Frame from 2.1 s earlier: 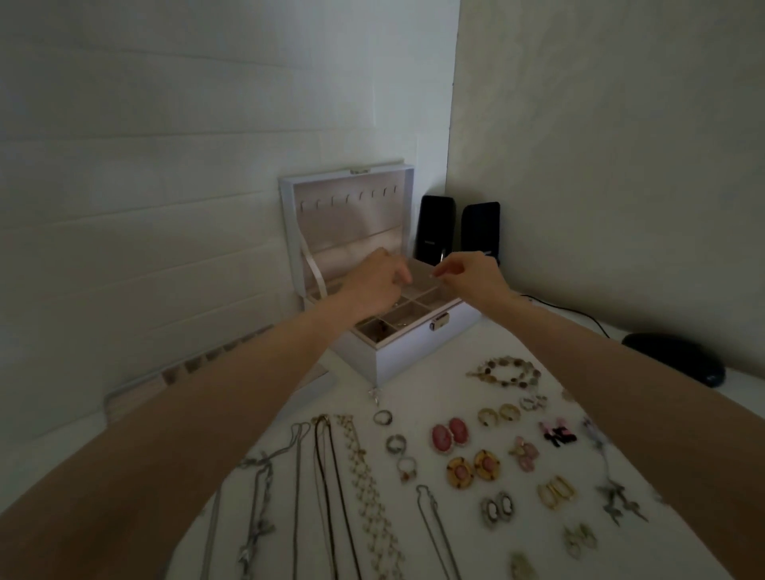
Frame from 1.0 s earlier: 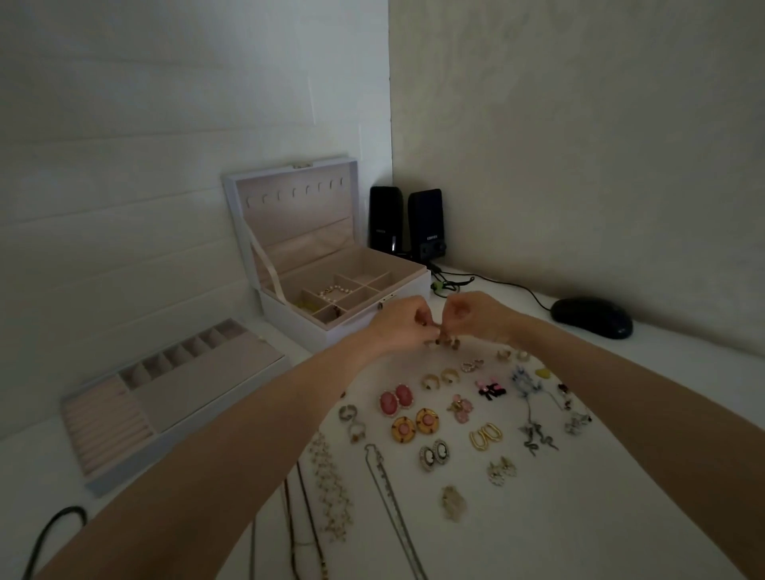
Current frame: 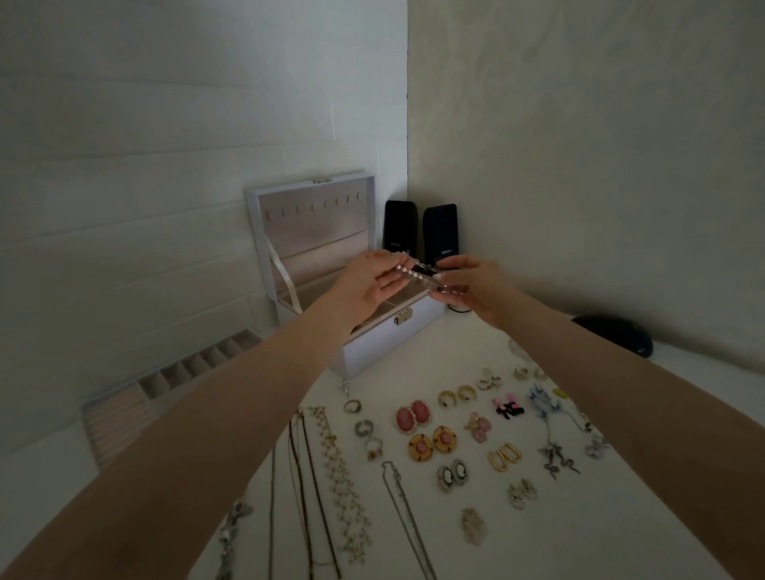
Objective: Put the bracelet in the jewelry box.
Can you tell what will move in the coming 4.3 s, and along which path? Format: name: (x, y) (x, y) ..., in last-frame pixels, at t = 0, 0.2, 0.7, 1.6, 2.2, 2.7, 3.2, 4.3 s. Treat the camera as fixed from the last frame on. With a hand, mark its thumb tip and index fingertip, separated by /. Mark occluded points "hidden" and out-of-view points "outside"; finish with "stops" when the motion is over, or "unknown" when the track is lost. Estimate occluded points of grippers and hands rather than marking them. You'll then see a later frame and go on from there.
dark and pearl beaded bracelet: (421, 276) (411, 267) (400, 275) hidden hidden hidden hidden hidden
pale pink beaded bracelet: (518, 348) (518, 348) (518, 348) (518, 348) (532, 367) (501, 339) (497, 349) (462, 312)
left hand: (402, 261)/(398, 255) (398, 262)/(392, 255) (392, 271)/(388, 260) (479, 316)/(477, 318) (484, 337)/(480, 337) (472, 341)/(469, 317) (487, 356)/(480, 334) (463, 297)/(480, 315)
right hand: (437, 282)/(436, 269) (429, 273)/(433, 263) (417, 267)/(414, 260) (493, 333)/(505, 320) (500, 352)/(516, 338) (491, 331)/(495, 331) (486, 334)/(487, 333) (454, 275)/(453, 286)

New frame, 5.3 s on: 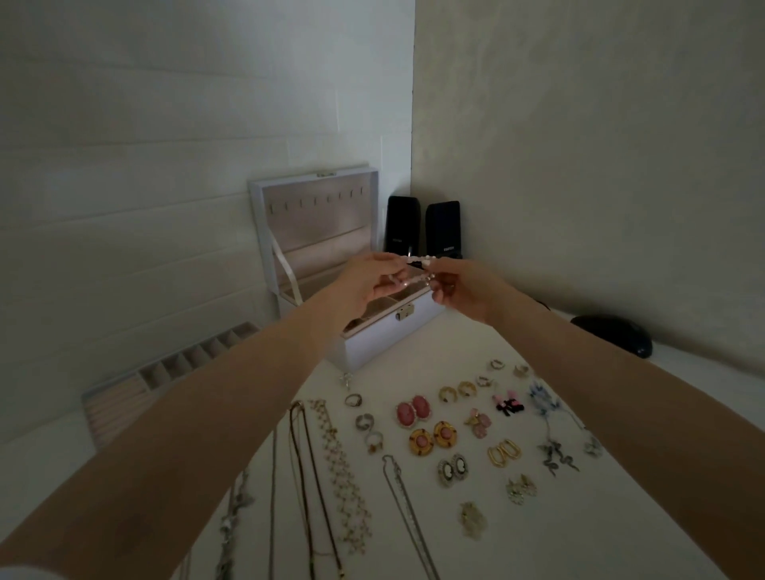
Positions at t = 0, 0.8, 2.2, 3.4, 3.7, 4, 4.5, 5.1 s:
pale pink beaded bracelet: (416, 271) (385, 268) hidden hidden hidden hidden hidden hidden
lavender jewelry box: (337, 270) (337, 270) (345, 274) (362, 283) (369, 280) (370, 282) (374, 276) (374, 276)
jewelry tray with compartments: (173, 380) (173, 380) (173, 380) (173, 380) (173, 380) (173, 380) (173, 380) (177, 399)
left hand: (404, 268)/(405, 262) (375, 265)/(366, 264) (361, 334)/(358, 323) (336, 339)/(335, 340) (328, 338)/(332, 341) (328, 330)/(331, 329) (250, 411)/(225, 374) (194, 398)/(116, 380)
right hand: (423, 271)/(422, 272) (392, 264)/(389, 256) (389, 323)/(390, 304) (378, 331)/(391, 316) (386, 332)/(393, 320) (387, 332)/(387, 320) (274, 370)/(262, 355) (249, 396)/(268, 342)

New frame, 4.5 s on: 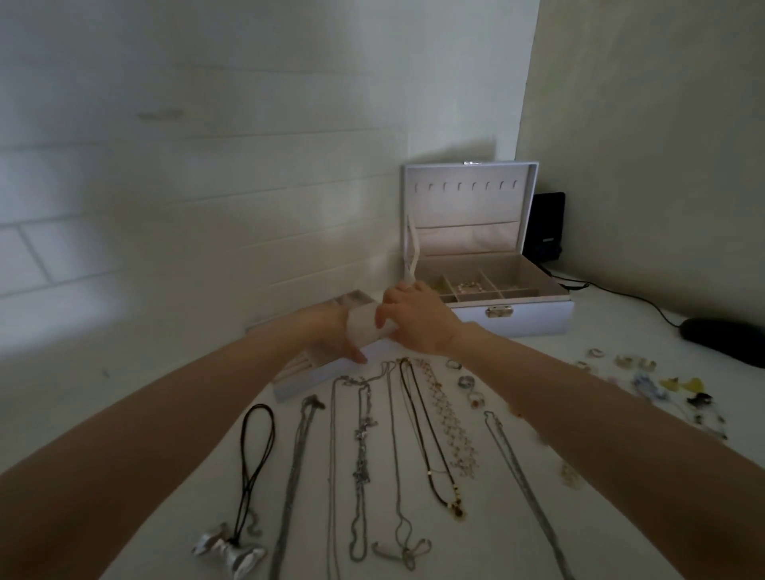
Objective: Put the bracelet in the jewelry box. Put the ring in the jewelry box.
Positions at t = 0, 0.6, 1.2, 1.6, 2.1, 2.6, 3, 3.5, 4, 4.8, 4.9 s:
jewelry tray with compartments: (341, 335) (319, 338) (400, 277) (503, 260) (498, 269) (490, 275) (491, 278) (488, 279) (488, 284) (495, 297) (495, 297)
left hand: (364, 360)/(342, 329) (325, 342)/(266, 321) (360, 254)/(314, 255) (485, 280)/(435, 268) (470, 290)/(433, 283) (449, 290)/(421, 285) (425, 284)/(436, 278) (438, 288)/(428, 289) (425, 291)/(412, 310) (414, 303)/(409, 313) (415, 305)/(410, 315)
right hand: (386, 329)/(376, 316) (364, 349)/(377, 308) (451, 245)/(449, 254) (575, 253)/(564, 245) (560, 267)/(557, 263) (530, 285)/(541, 270) (530, 284)/(542, 270) (533, 291)/(541, 281) (545, 289)/(541, 290) (542, 308)/(546, 311) (545, 310)/(549, 313)

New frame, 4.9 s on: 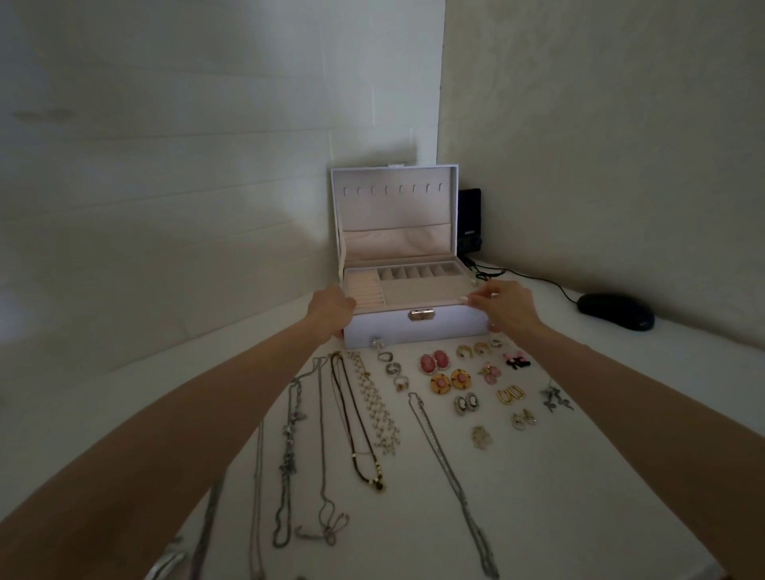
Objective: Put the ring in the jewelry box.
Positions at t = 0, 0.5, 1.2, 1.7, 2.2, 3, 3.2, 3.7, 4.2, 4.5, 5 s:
silver ring with blue stone: (378, 342) (377, 337) (375, 330) (372, 326) (366, 326) (367, 326) (370, 299) (362, 264) (361, 270) stops
dark metal band ring: (385, 355) (385, 355) (385, 355) (385, 355) (388, 354) (384, 335) (381, 312) (390, 259) (388, 266) (372, 261) (358, 269)
left hand: (346, 301)/(343, 311) (368, 340)/(369, 327) (384, 340)/(375, 325) (373, 334)/(372, 325) (365, 333)/(366, 324) (366, 330)/(370, 322) (367, 302)/(368, 296) (359, 271)/(360, 264) (351, 274)/(360, 275) (349, 263)/(354, 257) (356, 266)/(360, 264)
right hand: (464, 296)/(468, 299) (402, 322)/(398, 324) (377, 330)/(381, 328) (392, 330)/(394, 327) (385, 349)/(395, 351) (400, 339)/(382, 338) (396, 320)/(386, 320) (400, 282)/(389, 266) (395, 278)/(387, 269) (382, 268)/(373, 260) (372, 270)/(363, 268)

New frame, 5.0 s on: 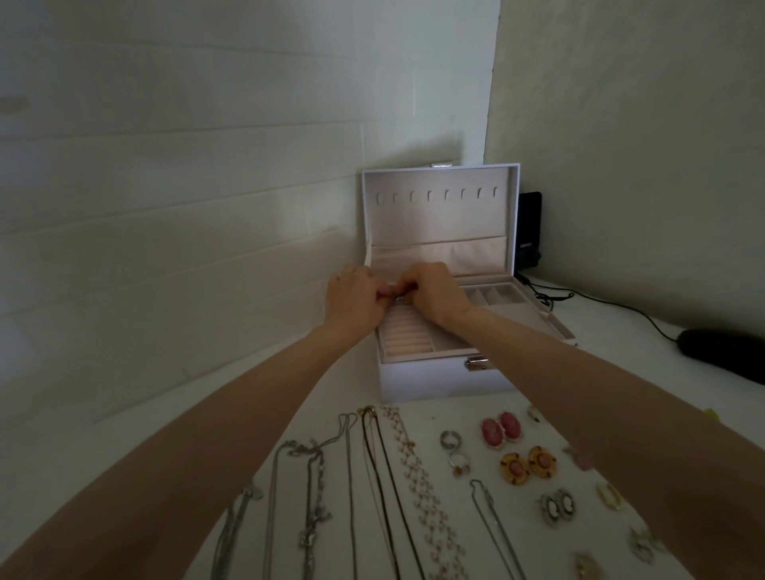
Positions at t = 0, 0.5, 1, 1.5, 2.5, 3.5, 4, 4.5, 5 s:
dark metal band ring: (393, 293) (395, 302) (396, 305) stops
wide silver ring: (451, 440) (451, 440) (451, 440) (456, 436) (413, 287) (401, 305) (400, 308) stops
left hand: (391, 290)/(395, 285) (385, 298)/(396, 291) (402, 318)/(400, 312) (453, 443)/(453, 429) (414, 298)/(405, 288) (376, 307)/(397, 307) (383, 304)/(395, 302) (384, 303)/(387, 297) (414, 366)/(408, 357)
right hand: (410, 294)/(399, 291) (415, 298)/(401, 298) (435, 303)/(418, 299) (462, 416)/(456, 418) (421, 290)/(422, 290) (417, 305)/(407, 307) (409, 304)/(405, 308) (412, 304)/(406, 310) (436, 349)/(423, 349)

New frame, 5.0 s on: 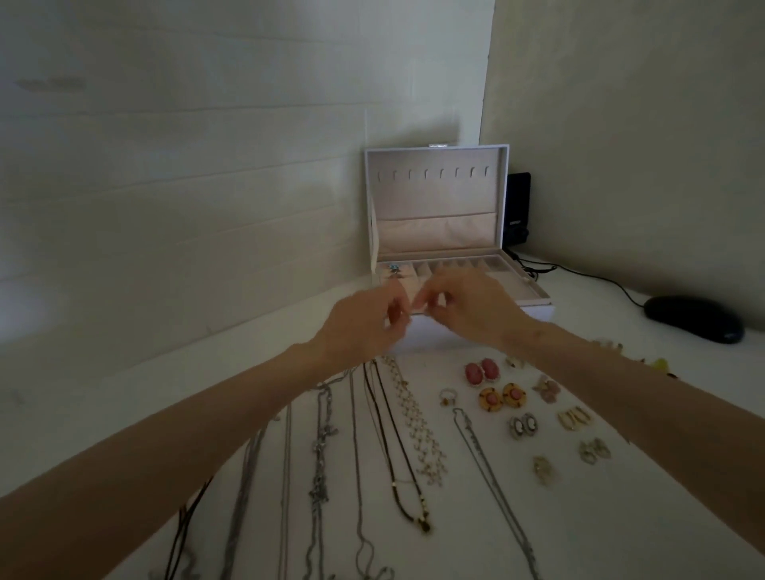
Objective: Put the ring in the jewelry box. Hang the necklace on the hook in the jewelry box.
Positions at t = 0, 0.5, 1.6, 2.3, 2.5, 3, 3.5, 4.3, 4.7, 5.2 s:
thin ring with charms: (447, 397) (446, 393) (397, 270) (403, 273) (396, 281) stops
black cord necklace with silver bow: (184, 526) (184, 526) (184, 526) (184, 526) (184, 526) (184, 526) (184, 526) (184, 526) (194, 504) (185, 534)
left hand: (408, 318)/(404, 311) (451, 401)/(443, 382) (394, 263)/(390, 266) (402, 266)/(396, 260) (423, 314)/(411, 314) (434, 353)/(422, 349) (382, 349)/(368, 346) (156, 435)/(148, 427) (219, 426)/(201, 406) (249, 390)/(242, 392)
right hand: (427, 305)/(417, 305) (446, 403)/(448, 391) (400, 268)/(401, 266) (405, 274)/(401, 274) (435, 286)/(423, 283) (454, 332)/(439, 334) (422, 342)/(406, 340) (368, 380)/(348, 389) (374, 379)/(354, 388) (230, 405)/(239, 398)

